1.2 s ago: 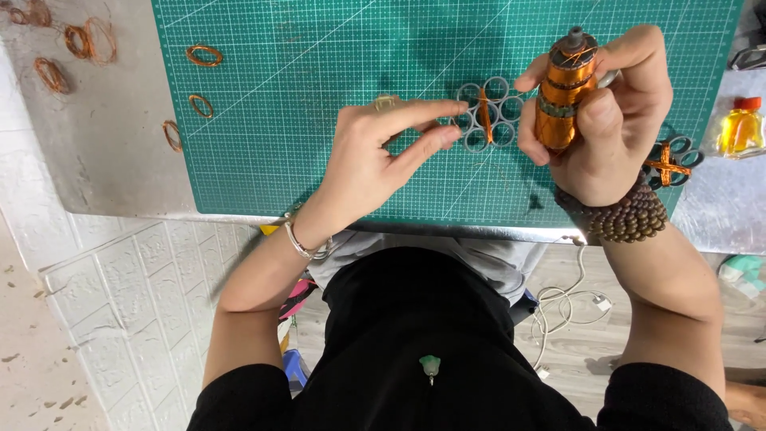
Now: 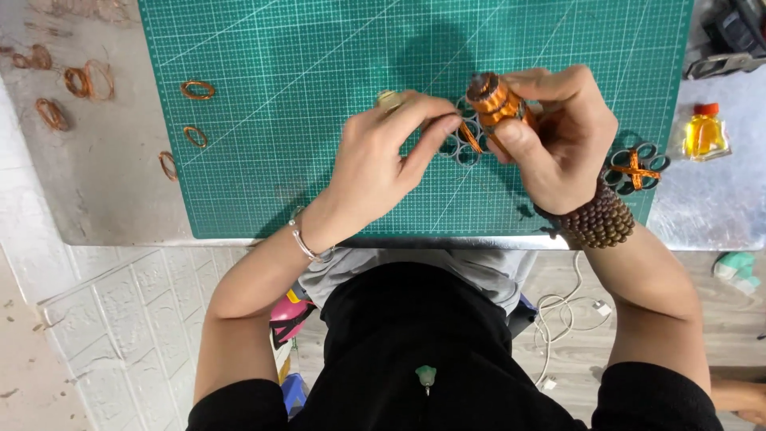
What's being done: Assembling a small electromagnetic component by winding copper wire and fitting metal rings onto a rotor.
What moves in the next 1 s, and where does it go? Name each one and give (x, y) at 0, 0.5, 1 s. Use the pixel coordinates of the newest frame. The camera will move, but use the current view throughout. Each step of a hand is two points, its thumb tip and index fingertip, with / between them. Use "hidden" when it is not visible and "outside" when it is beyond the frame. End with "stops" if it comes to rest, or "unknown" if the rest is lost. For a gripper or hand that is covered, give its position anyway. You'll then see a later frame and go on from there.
copper-wound rotor: (500, 110) (477, 125) (476, 168)
thin looped copper wire: hidden (269, 123) (290, 77)
left hand: (455, 125)/(457, 111) (458, 162)/(447, 170) (489, 124)/(512, 138)
right hand: (509, 125)/(522, 100) (463, 140)/(472, 109) (452, 191)/(446, 136)

